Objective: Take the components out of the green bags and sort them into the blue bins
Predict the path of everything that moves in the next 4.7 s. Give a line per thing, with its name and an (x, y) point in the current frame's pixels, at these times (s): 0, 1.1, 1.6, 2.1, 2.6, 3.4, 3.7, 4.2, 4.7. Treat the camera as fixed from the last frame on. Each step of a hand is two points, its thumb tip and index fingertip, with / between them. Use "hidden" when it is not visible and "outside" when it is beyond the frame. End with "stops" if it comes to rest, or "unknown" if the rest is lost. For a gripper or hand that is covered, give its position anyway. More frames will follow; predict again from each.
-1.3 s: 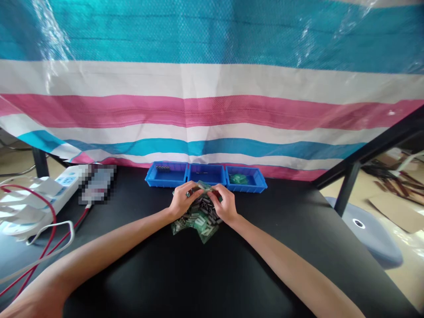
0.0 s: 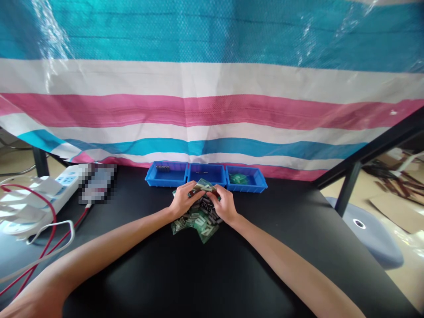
left hand: (204, 191)/(201, 194) (203, 191)/(201, 192) (203, 191)/(201, 192) (202, 191)/(199, 180) stops
right hand: (208, 192)/(211, 197) (209, 192)/(208, 192) (209, 192)/(209, 192) (214, 188)/(213, 188) stops

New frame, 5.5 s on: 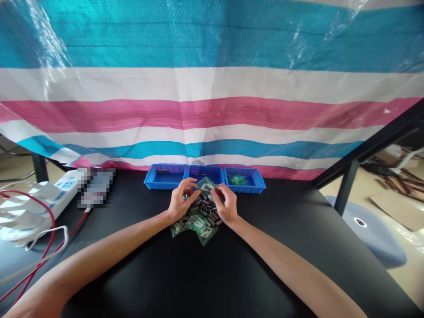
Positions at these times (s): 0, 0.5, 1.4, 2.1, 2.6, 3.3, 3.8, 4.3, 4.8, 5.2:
small green plastic bag: (206, 187) (204, 188) (233, 178) stops
left hand: (200, 192)/(196, 182) (200, 192)/(200, 192) (192, 190)/(194, 185) (187, 198)/(192, 190) (197, 190)/(195, 187) (201, 193)/(200, 192) (195, 190)/(192, 186) stops
right hand: (213, 191)/(212, 193) (208, 194)/(207, 193) (234, 174)/(238, 178) (208, 193)/(206, 195) (210, 194)/(207, 194) (208, 196)/(206, 197) (204, 202)/(204, 201) (205, 201)/(204, 201) (207, 193)/(206, 191) (209, 192)/(205, 190)

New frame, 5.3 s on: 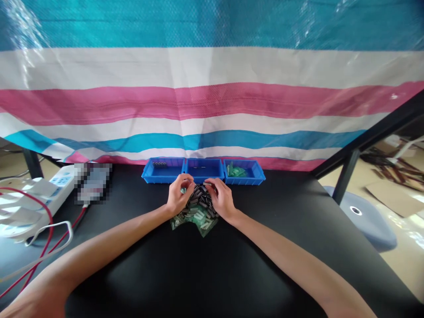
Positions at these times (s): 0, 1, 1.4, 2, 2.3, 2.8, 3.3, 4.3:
left hand: (193, 185)/(192, 182) (201, 188)/(202, 184) (196, 186)/(196, 181) stops

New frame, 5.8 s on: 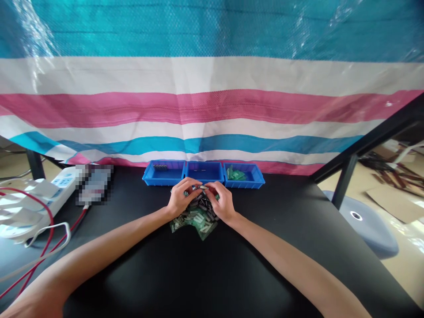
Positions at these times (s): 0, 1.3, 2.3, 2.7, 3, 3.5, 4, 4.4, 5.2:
handful of small dark cylindrical components: (187, 192) (186, 193) (184, 193) (185, 193) (186, 191) (187, 193) (187, 193) (183, 187) (163, 164)
left hand: (201, 190)/(201, 184) (197, 188)/(197, 182) (196, 187)/(198, 183) (195, 186)/(199, 181) (196, 188)/(197, 183) (197, 189)/(198, 184) (200, 190)/(202, 185) (196, 181)/(197, 177) (170, 166)/(171, 165)

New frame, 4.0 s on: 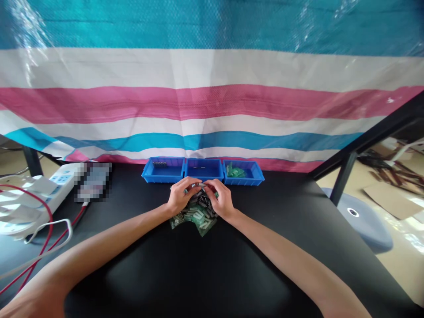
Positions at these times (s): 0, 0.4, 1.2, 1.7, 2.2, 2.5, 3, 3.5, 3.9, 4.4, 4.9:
handful of small dark cylindrical components: (187, 190) (183, 184) (163, 161) (164, 162) hidden hidden hidden hidden hidden (161, 163) (161, 163)
left hand: (200, 187)/(201, 182) (196, 179)/(197, 174) (170, 163)/(170, 162) (167, 163)/(168, 162) (166, 163)/(167, 163) (166, 163)/(167, 162) (167, 164)/(170, 162) (166, 163)/(169, 163) (175, 160)/(176, 160) (185, 190)/(186, 191) (194, 192)/(199, 186)

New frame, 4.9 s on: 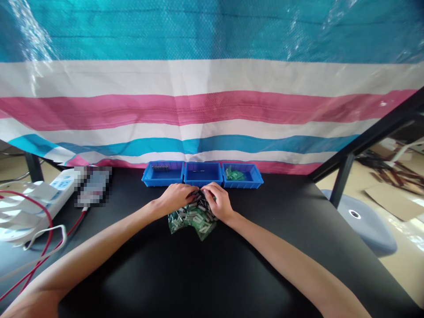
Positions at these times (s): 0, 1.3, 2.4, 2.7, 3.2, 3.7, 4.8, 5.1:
few small dark cylindrical components: (190, 196) (183, 191) (181, 194) stops

